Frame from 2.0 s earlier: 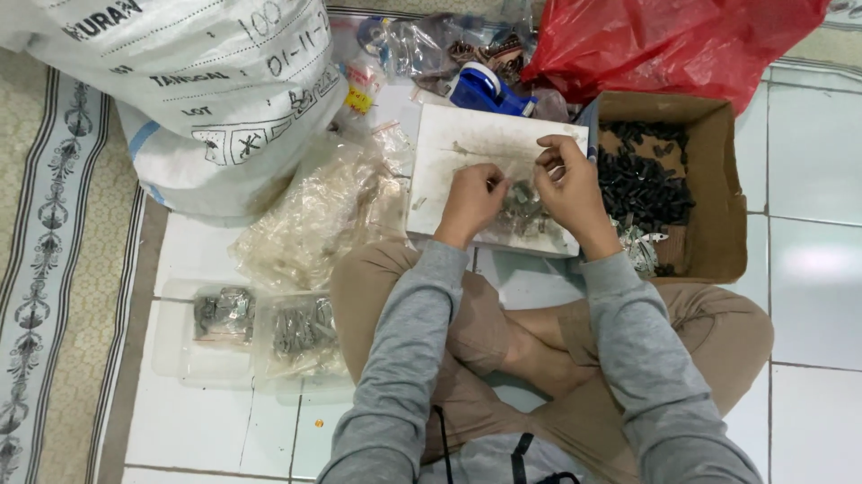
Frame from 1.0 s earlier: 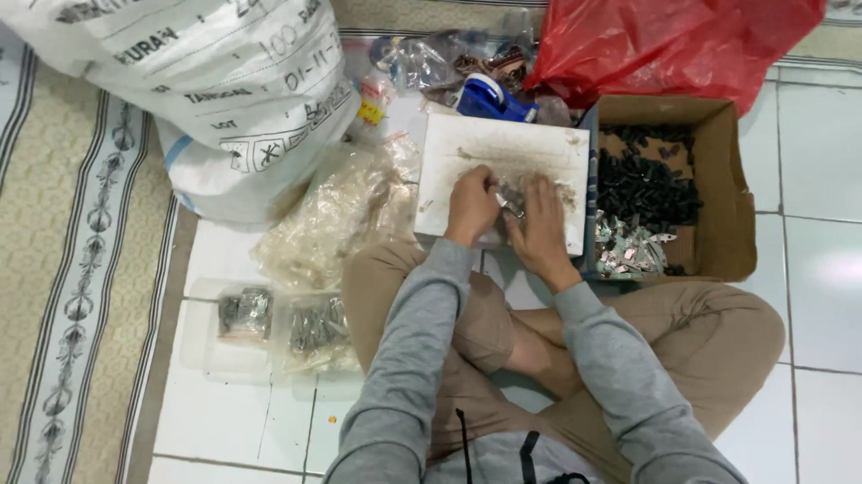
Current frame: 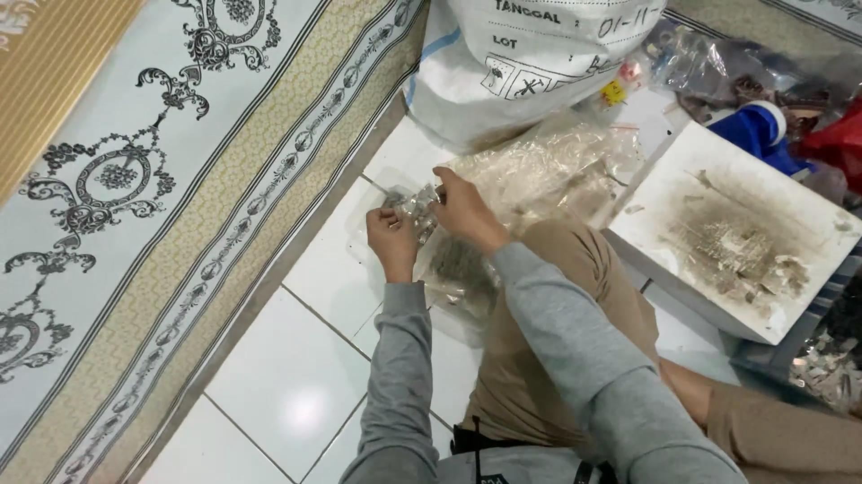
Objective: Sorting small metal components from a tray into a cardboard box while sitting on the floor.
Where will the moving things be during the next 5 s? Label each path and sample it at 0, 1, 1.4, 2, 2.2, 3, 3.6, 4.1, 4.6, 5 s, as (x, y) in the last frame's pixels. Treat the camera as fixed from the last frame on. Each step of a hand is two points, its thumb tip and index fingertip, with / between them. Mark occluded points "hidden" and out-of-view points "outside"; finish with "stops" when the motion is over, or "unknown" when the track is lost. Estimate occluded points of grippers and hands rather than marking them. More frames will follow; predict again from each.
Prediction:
bunch of shiny metal pieces: hidden hidden hidden hidden hidden (793, 337) (788, 298) (694, 233) (726, 241) (720, 242)
left hand: (401, 217)/(389, 211) (722, 311)/(716, 284) (840, 340)/(850, 340) outside (856, 338)/outside (833, 340)/(831, 322) (839, 316)/(841, 304) (724, 233)/(732, 222) (786, 244)/(797, 227) (824, 341)/(816, 342)
right hand: (434, 204)/(435, 169) (832, 377)/(835, 358) (778, 371)/(776, 347) (786, 354)/(784, 348) (776, 353)/(768, 350) (841, 360)/(835, 354) (839, 318)/(843, 304) (743, 240)/(735, 226) (837, 316)/(831, 301) (769, 353)/(762, 328)

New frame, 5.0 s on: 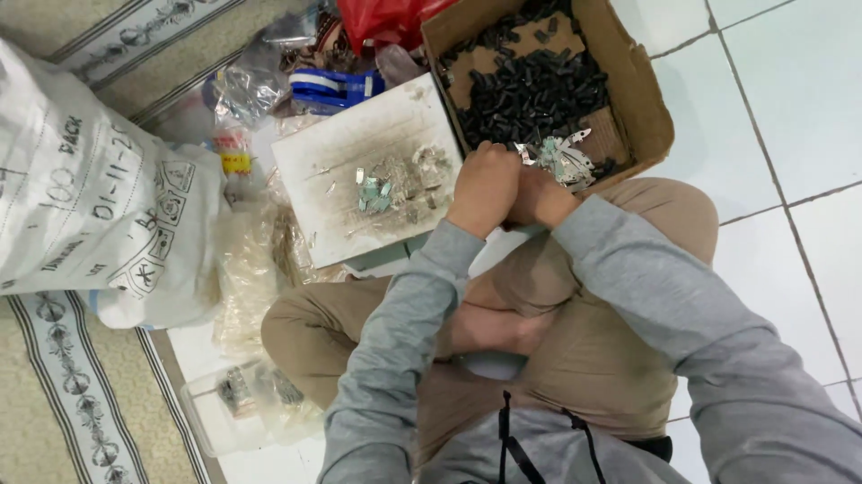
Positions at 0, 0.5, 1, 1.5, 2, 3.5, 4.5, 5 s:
bunch of shiny metal pieces: (373, 191) (373, 191) (373, 191) (373, 191) (373, 191) (405, 192) (399, 182) (399, 182)
bunch of shiny metal pieces: hidden hidden hidden (516, 161) (509, 156) (405, 180) (401, 174) (401, 174)
left hand: (507, 167)/(509, 170) (498, 165)/(504, 165) (499, 168)/(502, 163) (504, 163)/(512, 156) (508, 155)/(517, 145) (399, 209)/(382, 170) (519, 205)/(526, 194) (475, 187)/(474, 172)
right hand: (514, 195)/(498, 180) (503, 188)/(493, 171) (494, 190)/(491, 172) (490, 193)/(489, 174) (499, 189)/(503, 172) (428, 186)/(409, 160) (540, 174)/(545, 179) (559, 171)/(556, 164)

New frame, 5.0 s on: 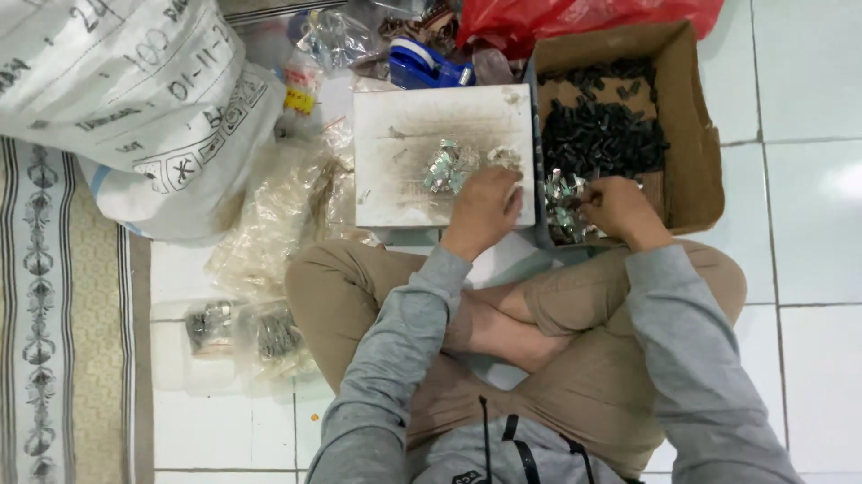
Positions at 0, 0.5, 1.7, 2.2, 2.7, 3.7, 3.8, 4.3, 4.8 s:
small clump of shiny metal pieces: (575, 198) (448, 161) (446, 159) (446, 159) hidden hidden hidden hidden hidden
small clear zip bag: hidden hidden hidden (316, 114) (422, 178) (423, 189) (428, 187) (455, 206) (447, 211)
left hand: (520, 194)/(523, 180) (440, 179)/(435, 167) (334, 136)/(336, 139) (314, 120)/(317, 118) (394, 176)/(402, 178) (429, 185)/(428, 180) (429, 189)/(430, 185) (451, 218)/(448, 218) (439, 234)/(444, 207)
right hand: (589, 205)/(586, 199) (462, 170)/(459, 158) (470, 177)/(462, 159) (468, 181)/(463, 163) (461, 158)/(440, 165) (417, 200)/(414, 181) (422, 203)/(418, 181) (466, 199)/(464, 196) (460, 210)/(458, 201)

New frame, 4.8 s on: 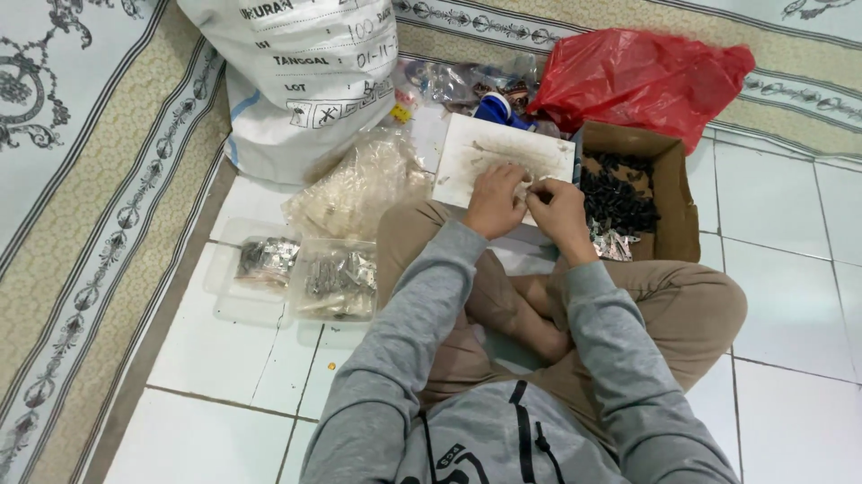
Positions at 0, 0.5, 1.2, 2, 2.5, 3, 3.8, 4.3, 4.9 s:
small clear zip bag: (525, 190) (534, 174) (491, 151) (495, 152) (503, 154) (501, 156) (495, 138) (495, 144) (496, 152)
left hand: (520, 200)/(529, 182) (534, 189)/(542, 158) (501, 159)/(493, 141) (504, 167)/(500, 141) (508, 168)/(509, 143) (509, 170)/(507, 147) (513, 149)/(501, 131) (511, 153)/(500, 140) (507, 165)/(502, 144)
right hand: (532, 194)/(530, 189) (545, 169)/(547, 166) (508, 184)/(504, 168) (529, 161)/(530, 148) (517, 152)/(516, 131) (515, 148)/(510, 123) (512, 193)/(540, 172) (516, 192)/(520, 180) (529, 160)/(535, 159)

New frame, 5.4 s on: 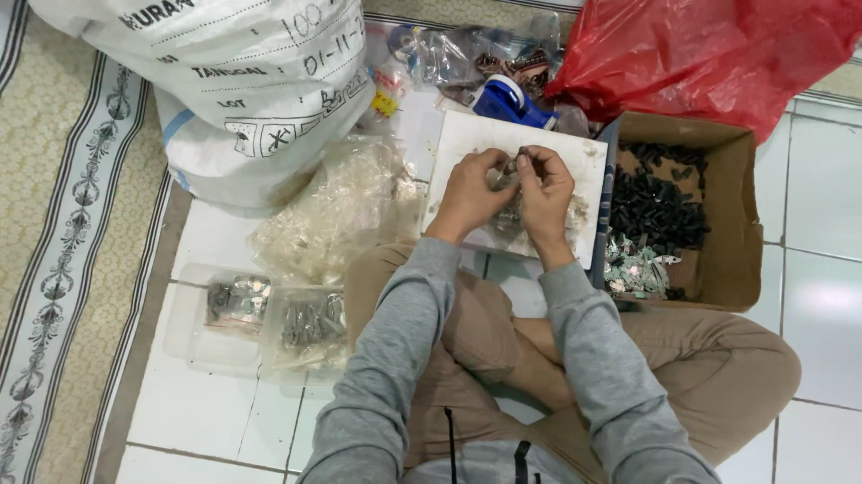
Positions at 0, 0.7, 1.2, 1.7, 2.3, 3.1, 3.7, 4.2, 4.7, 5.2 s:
left hand: (521, 189)/(510, 165) (517, 191)/(508, 166) (513, 183)/(502, 160) (514, 177)/(499, 157) (513, 179)/(499, 159) (514, 191)/(507, 162) (520, 193)/(515, 165) (508, 176)/(501, 148) (509, 185)/(501, 149) (511, 185)/(502, 150)
right hand: (523, 157)/(525, 149) (532, 160)/(536, 151) (527, 227)/(550, 199) (502, 218)/(510, 171) (520, 206)/(528, 176) (532, 192)/(537, 183) (524, 171)/(526, 152) (517, 211)/(541, 176) (511, 197)/(513, 183) (513, 195)/(517, 182)

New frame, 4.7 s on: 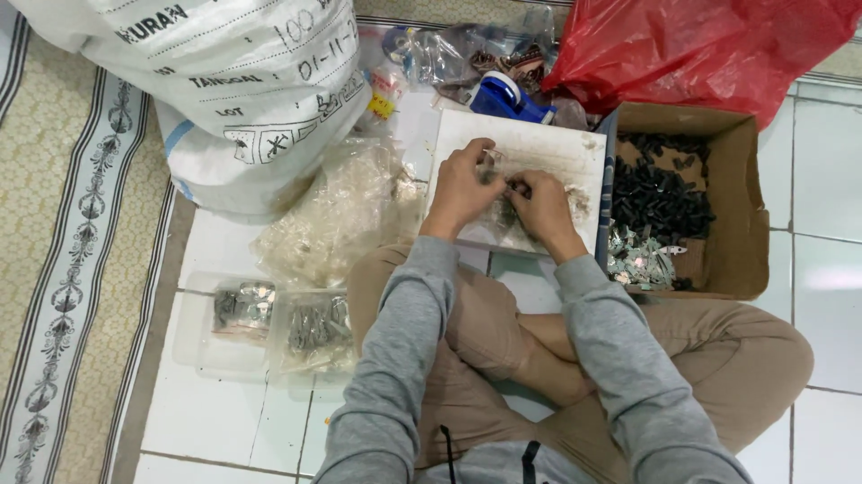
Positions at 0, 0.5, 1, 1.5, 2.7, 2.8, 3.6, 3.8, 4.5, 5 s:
right hand: (507, 194)/(509, 181) (510, 192)/(513, 179) (514, 192)/(519, 186) (525, 156)/(532, 147) (511, 215)/(542, 200) (509, 210)/(541, 202) (524, 194)/(525, 176) (528, 164)/(529, 156) (510, 160)/(507, 154) (515, 210)/(521, 201)

